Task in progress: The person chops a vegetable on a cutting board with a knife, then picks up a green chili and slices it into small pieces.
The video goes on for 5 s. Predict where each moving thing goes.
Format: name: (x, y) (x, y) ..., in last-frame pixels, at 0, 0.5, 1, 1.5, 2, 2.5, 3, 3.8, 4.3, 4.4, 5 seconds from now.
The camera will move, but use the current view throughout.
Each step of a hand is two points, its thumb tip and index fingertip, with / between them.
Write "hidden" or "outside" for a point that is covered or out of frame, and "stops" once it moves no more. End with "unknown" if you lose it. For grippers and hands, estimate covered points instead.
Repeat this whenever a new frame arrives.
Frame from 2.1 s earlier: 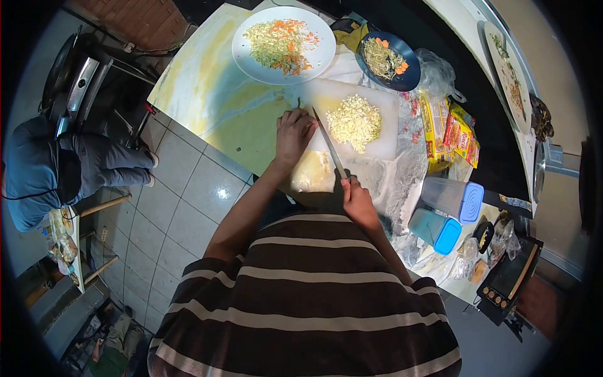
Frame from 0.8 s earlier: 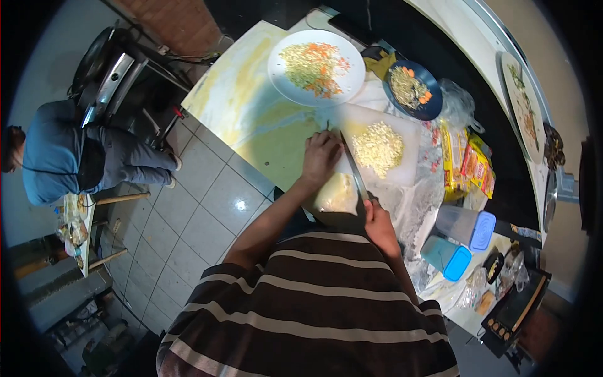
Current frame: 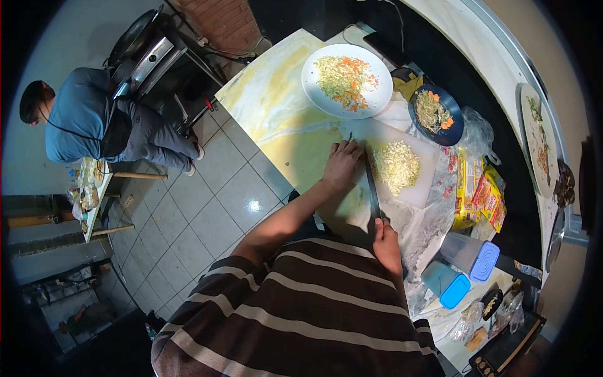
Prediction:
large kitchen knife: (373, 193) (373, 194) (373, 194) (374, 196) (375, 194) (372, 197) (371, 198) (342, 196) (344, 184) stops
right hand: (379, 217)/(377, 225) (380, 218)/(377, 224) (380, 217)/(380, 223) (380, 219)/(379, 225) (381, 216)/(380, 223) (379, 220)/(379, 225) (376, 221)/(375, 225) (326, 215)/(318, 222) (327, 203)/(321, 212) (328, 201)/(321, 211) (330, 201)/(326, 212)

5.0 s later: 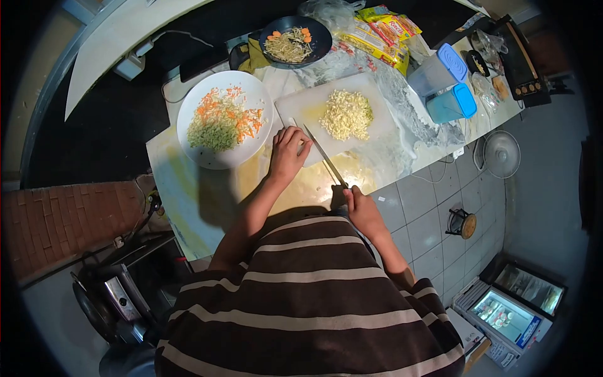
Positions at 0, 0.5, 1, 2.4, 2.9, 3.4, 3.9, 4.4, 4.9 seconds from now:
large kitchen knife: (332, 167) (342, 171) (344, 169) (336, 168) stops
small pale green vegetable piece: (303, 142) (307, 142) (320, 132) (315, 138) stops
left hand: (308, 141)/(306, 138) (312, 139)/(310, 128) (319, 131)/(319, 127) (315, 139)/(315, 136) stops
right hand: (346, 189)/(352, 195) (357, 187)/(355, 208) (358, 186)/(357, 206) (348, 191)/(354, 200) (349, 193)/(354, 202) (349, 191)/(353, 199) (352, 194)/(355, 202) (351, 194)/(354, 202) (352, 189)/(355, 201)

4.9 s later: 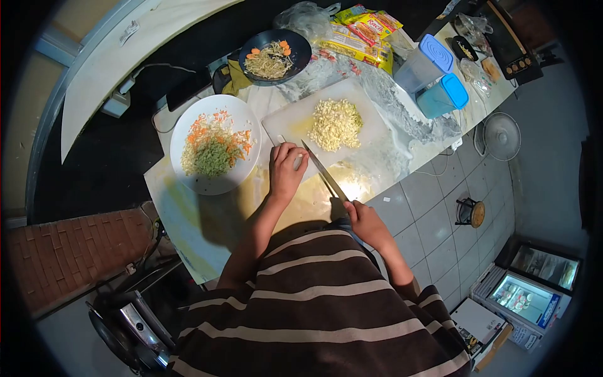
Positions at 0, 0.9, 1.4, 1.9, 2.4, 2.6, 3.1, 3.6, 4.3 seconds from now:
large kitchen knife: (333, 183) (338, 183) (332, 176) (337, 163) (358, 157) (359, 160) stops
left hand: (305, 153)/(303, 151) (293, 159)/(291, 151) (296, 156)/(293, 153) (307, 173)/(302, 172) (325, 180)/(318, 179) (325, 181)/(320, 178) (322, 176)/(318, 179) stops
right hand: (347, 200)/(352, 211) (351, 202)/(356, 211) (349, 194)/(355, 204) (362, 164)/(368, 169) (379, 152)/(385, 161) (380, 156)/(386, 163) (382, 163)/(383, 163) stops

